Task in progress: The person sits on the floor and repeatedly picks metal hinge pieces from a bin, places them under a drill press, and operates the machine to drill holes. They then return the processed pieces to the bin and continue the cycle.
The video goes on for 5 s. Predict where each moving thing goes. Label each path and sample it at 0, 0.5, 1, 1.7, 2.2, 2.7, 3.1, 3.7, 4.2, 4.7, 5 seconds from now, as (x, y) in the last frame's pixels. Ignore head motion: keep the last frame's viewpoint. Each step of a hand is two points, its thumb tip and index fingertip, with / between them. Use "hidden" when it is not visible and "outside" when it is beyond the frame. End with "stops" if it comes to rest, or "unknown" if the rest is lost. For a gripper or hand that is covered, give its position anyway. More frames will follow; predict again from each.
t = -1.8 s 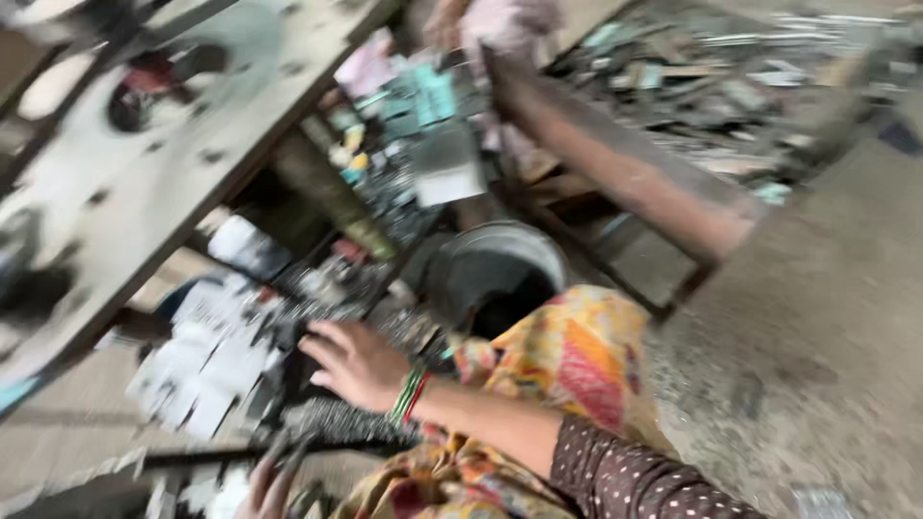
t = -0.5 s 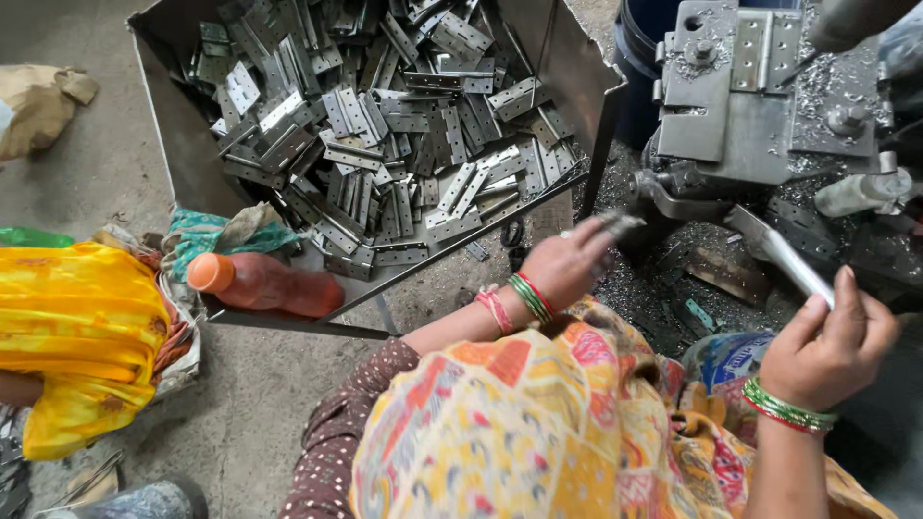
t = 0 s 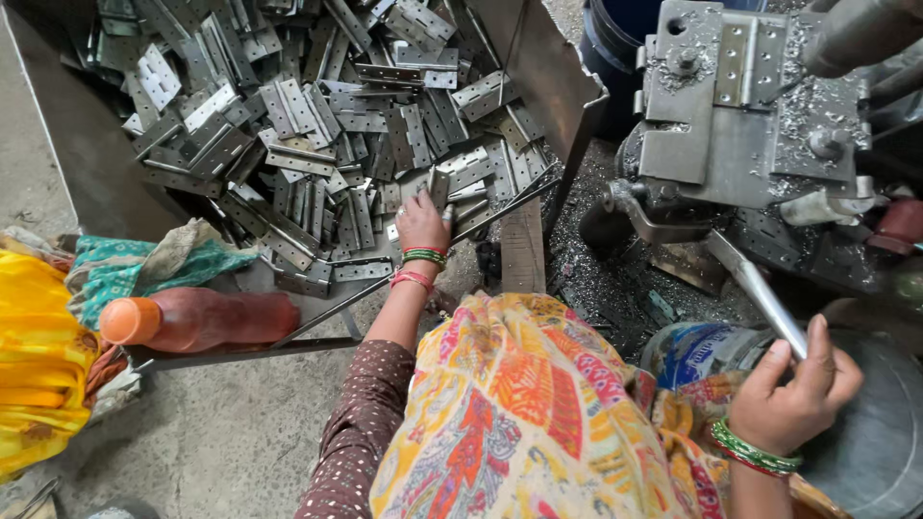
steel drill press lever handle: (764, 300) (749, 315) (756, 318) (756, 317) (753, 318) (708, 305) (726, 289) (720, 303) (728, 296) (733, 290) (744, 296)
steel butt hinge: (750, 62) (750, 62) (750, 62) (750, 62) (750, 62) (756, 41) (752, 33) (749, 13) hidden hidden hidden
steel butt hinge: (434, 190) (539, 123) (694, 169) (755, 210) (737, 161) (741, 130) (739, 119) (738, 89) (752, 62) (743, 116) (756, 216)
left hand: (446, 213)/(423, 191) (545, 154)/(535, 128) (668, 212)/(689, 192) (765, 257)/(775, 229) (719, 214)/(722, 177) (718, 184)/(711, 160) (719, 162)/(711, 148) (726, 138)/(703, 140) (736, 130)/(710, 133) (735, 183)/(709, 180) (743, 249)/(748, 234)
right hand: (784, 354)/(811, 332) (755, 363)/(794, 343) (761, 368)/(794, 346) (765, 370)/(793, 346) (748, 371)/(788, 351) (701, 329)/(721, 346) (715, 326)/(742, 332) (706, 328)/(734, 339) (714, 328)/(740, 340) (745, 309)/(761, 326) (759, 304)/(774, 318)

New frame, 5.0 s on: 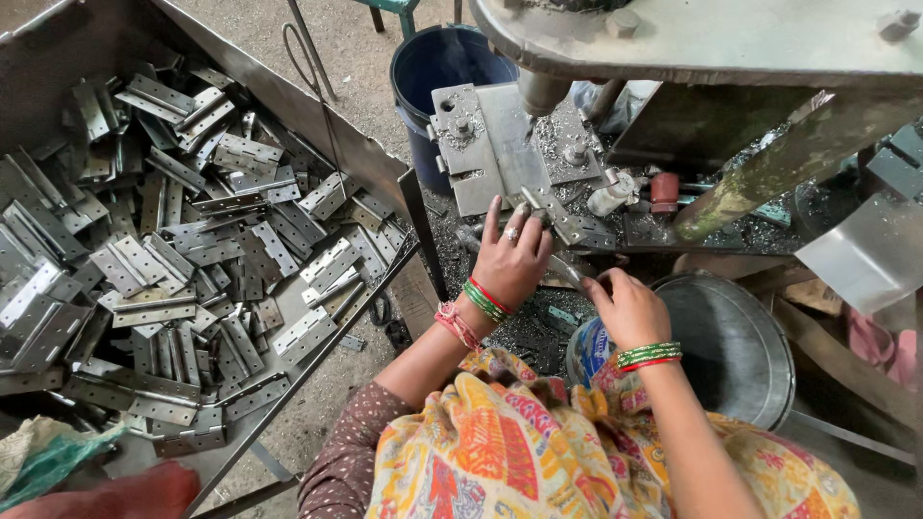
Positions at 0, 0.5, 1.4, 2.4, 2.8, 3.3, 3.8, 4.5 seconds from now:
steel butt hinge: (542, 216) (495, 165) (523, 181) (511, 149) (508, 136) (506, 127) (508, 116) (506, 116)
left hand: (545, 242)/(544, 230) (506, 190)/(495, 162) (535, 215)/(523, 202) (518, 183)/(508, 183) (521, 170)/(505, 172) (520, 173)/(505, 180) (515, 170)/(511, 174) (441, 219)/(428, 198)
right hand: (585, 279)/(603, 285) (582, 284)/(600, 289) (568, 297)/(599, 298) (569, 314)/(593, 318) (577, 302)/(604, 306) (579, 310)/(604, 312) (581, 306)/(607, 308) (590, 308)/(616, 313)

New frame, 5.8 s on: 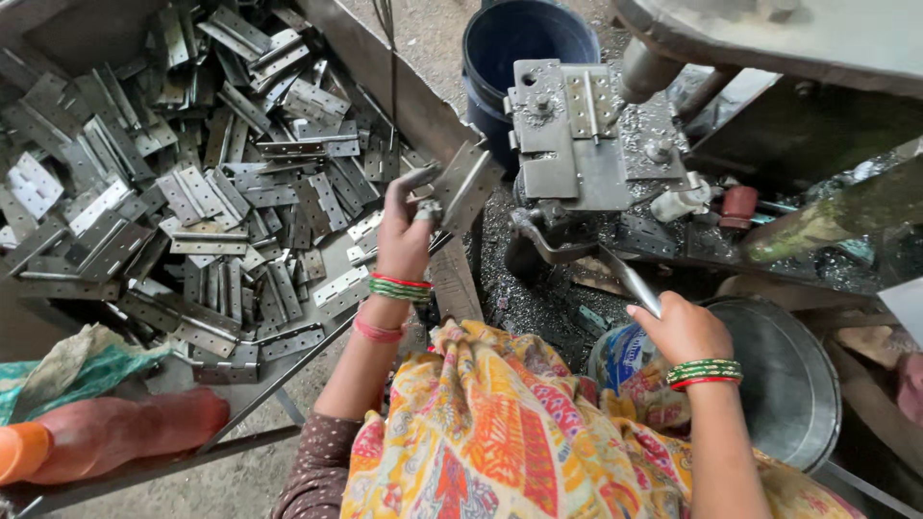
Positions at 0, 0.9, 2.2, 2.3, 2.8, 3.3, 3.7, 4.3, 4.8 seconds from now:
steel drill press lever handle: (632, 281) (641, 280) (624, 303) (621, 309) (621, 308) (647, 284) (640, 280) (638, 283) (622, 298)
steel butt hinge: (591, 105) (591, 105) (581, 67) hidden hidden hidden hidden hidden hidden
steel butt hinge: (464, 190) (599, 166) (592, 126) (592, 130) (590, 110) (619, 213) (574, 172) (600, 167) (593, 160)
left hand: (430, 208)/(427, 175) (599, 205)/(586, 185) (587, 164)/(577, 151) (586, 172)/(576, 157) (595, 157)/(579, 151) (611, 245)/(611, 225) (625, 202)/(624, 187) (604, 211)/(594, 181) (602, 193)/(586, 172)
right hand: (632, 310)/(663, 319) (638, 305)/(667, 310) (623, 325)/(648, 333) (618, 330)/(642, 341) (618, 330)/(643, 342) (638, 294)/(667, 313) (636, 296)/(667, 315) (631, 307)/(662, 327) (625, 320)/(645, 327)

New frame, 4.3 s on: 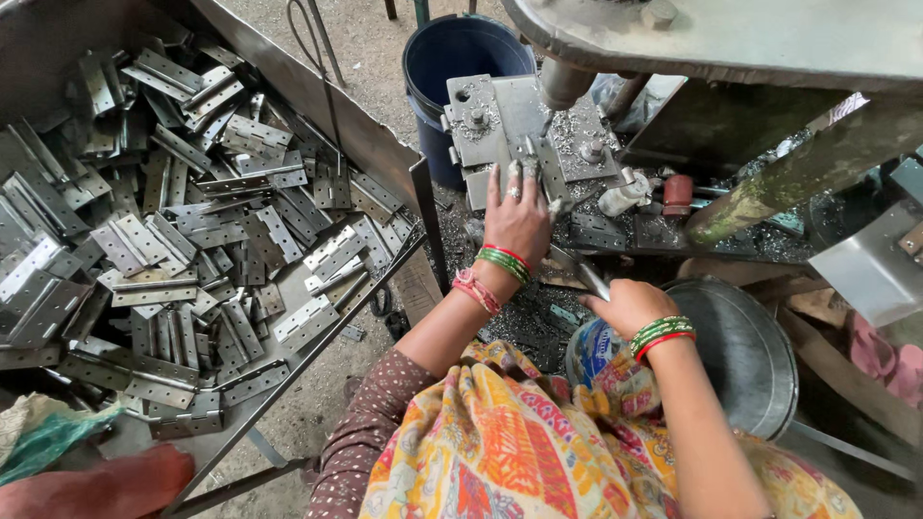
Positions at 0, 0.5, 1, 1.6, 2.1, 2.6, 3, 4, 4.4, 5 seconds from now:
steel drill press lever handle: (588, 275) (578, 291) (580, 295) (586, 274) (588, 291) (598, 269) (595, 272) (592, 284) (581, 306) (582, 299)
steel butt hinge: (535, 169) (529, 163) (526, 152) (522, 119) (518, 115) (518, 115) (518, 115) (518, 115) (521, 110) (519, 84)
steel butt hinge: hidden hidden hidden hidden hidden (249, 231) (269, 255) (546, 207) (534, 168) (533, 143)
left hand: (546, 210)/(533, 182) (541, 193)/(525, 174) (532, 181)/(520, 170) (534, 163)/(518, 157) (493, 198)/(488, 171) (284, 234)/(242, 226) (297, 247)/(275, 245) (566, 241)/(541, 211) (547, 199)/(530, 174) (531, 187)/(524, 177)
right hand: (584, 299)/(616, 315) (582, 312)/(603, 317) (580, 316)/(603, 319) (585, 302)/(614, 308) (588, 314)/(609, 314) (602, 301)/(638, 313) (595, 300)/(632, 308) (588, 310)/(617, 315) (582, 328)/(604, 335) (578, 325)/(603, 331)

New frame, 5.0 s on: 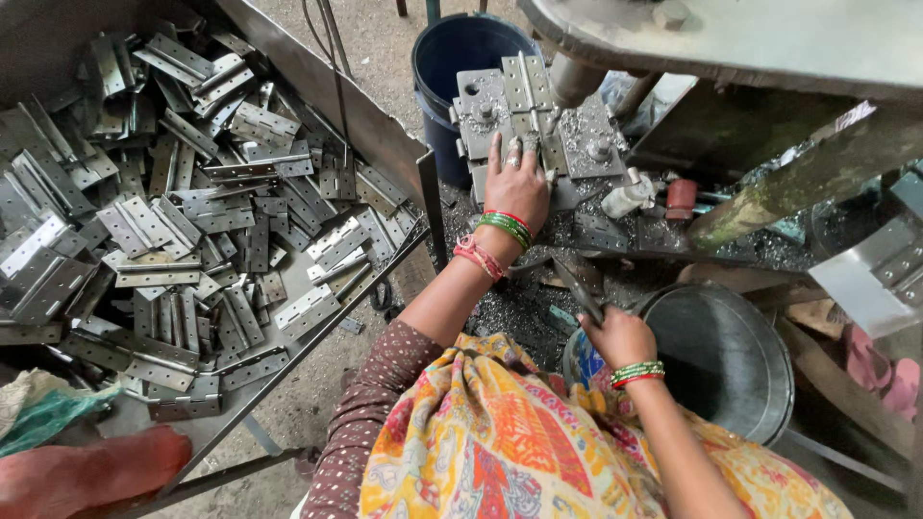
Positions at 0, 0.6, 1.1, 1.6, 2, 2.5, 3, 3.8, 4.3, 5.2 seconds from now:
steel drill press lever handle: (581, 296) (581, 298) (584, 296) (597, 284) (592, 282) (591, 284) (579, 304) (583, 289) (584, 291) (603, 272)
steel butt hinge: (538, 140) (531, 135) (528, 108) (563, 220) (528, 171) (544, 179) (535, 172) (528, 123) (530, 111) (537, 113)
left hand: (535, 183)/(529, 173) (531, 174)/(525, 173) (535, 154)/(527, 155) (559, 251)/(560, 232) (549, 222)/(554, 200) (567, 212)/(546, 182) (547, 207)/(532, 175) (543, 154)/(525, 147) (544, 158)/(530, 156) (270, 220)/(231, 199)
right hand: (577, 321)/(601, 328) (578, 321)/(604, 327) (581, 322)/(605, 329) (588, 305)/(616, 312) (588, 304)/(616, 314) (588, 308)/(614, 315) (577, 323)/(590, 322) (580, 313)/(607, 320) (582, 316)/(609, 322) (608, 305)/(648, 317)

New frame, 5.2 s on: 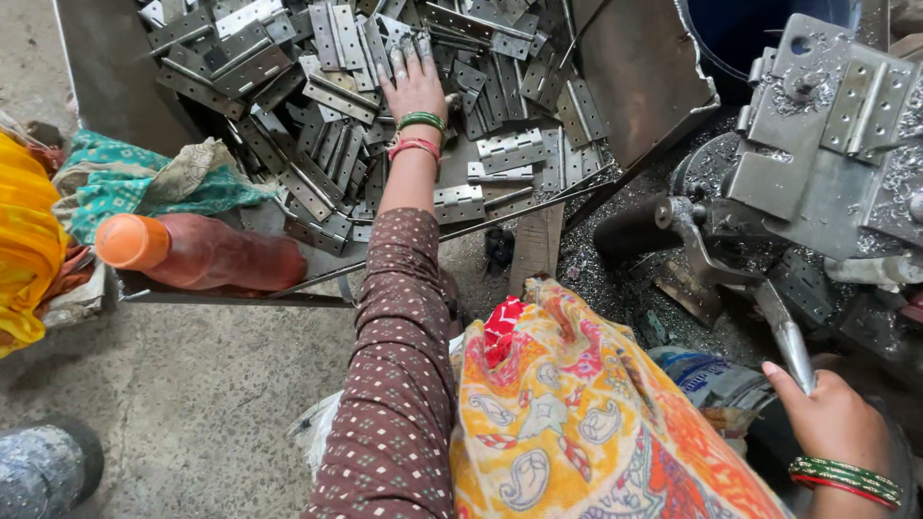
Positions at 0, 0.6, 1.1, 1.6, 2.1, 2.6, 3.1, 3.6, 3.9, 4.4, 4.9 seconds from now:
steel drill press lever handle: (785, 332) (788, 333) (788, 347) (778, 343) (785, 340) (793, 338) (752, 349) (750, 348) (756, 356) (756, 346) (742, 350)
steel butt hinge: (868, 108) (868, 108) (868, 108) (868, 108) (868, 108) (865, 103) (861, 111) (864, 80) (867, 61) hidden hidden
steel butt hinge: (399, 46) (433, 46) (805, 200) (805, 191) (824, 230) (828, 182) (822, 188) (830, 162) (839, 146) stops
left hand: (448, 93)/(423, 53) (429, 56)/(434, 35) (793, 139)/(812, 96) (760, 241)/(764, 192) (807, 276)/(796, 245) (808, 223)/(801, 195) (807, 229)/(799, 196) (818, 210)/(793, 186) (831, 191)/(810, 162) (804, 200)/(791, 192) (805, 195)/(794, 179)
right hand: (770, 370)/(808, 406) (771, 367)/(805, 398) (772, 373)/(799, 399) (763, 369)/(785, 394) (770, 367)/(791, 389) (779, 363)/(803, 383) (738, 373)/(756, 390) (734, 371)/(756, 394) (744, 380)/(765, 398) (744, 370)/(768, 396) (734, 371)/(752, 389)

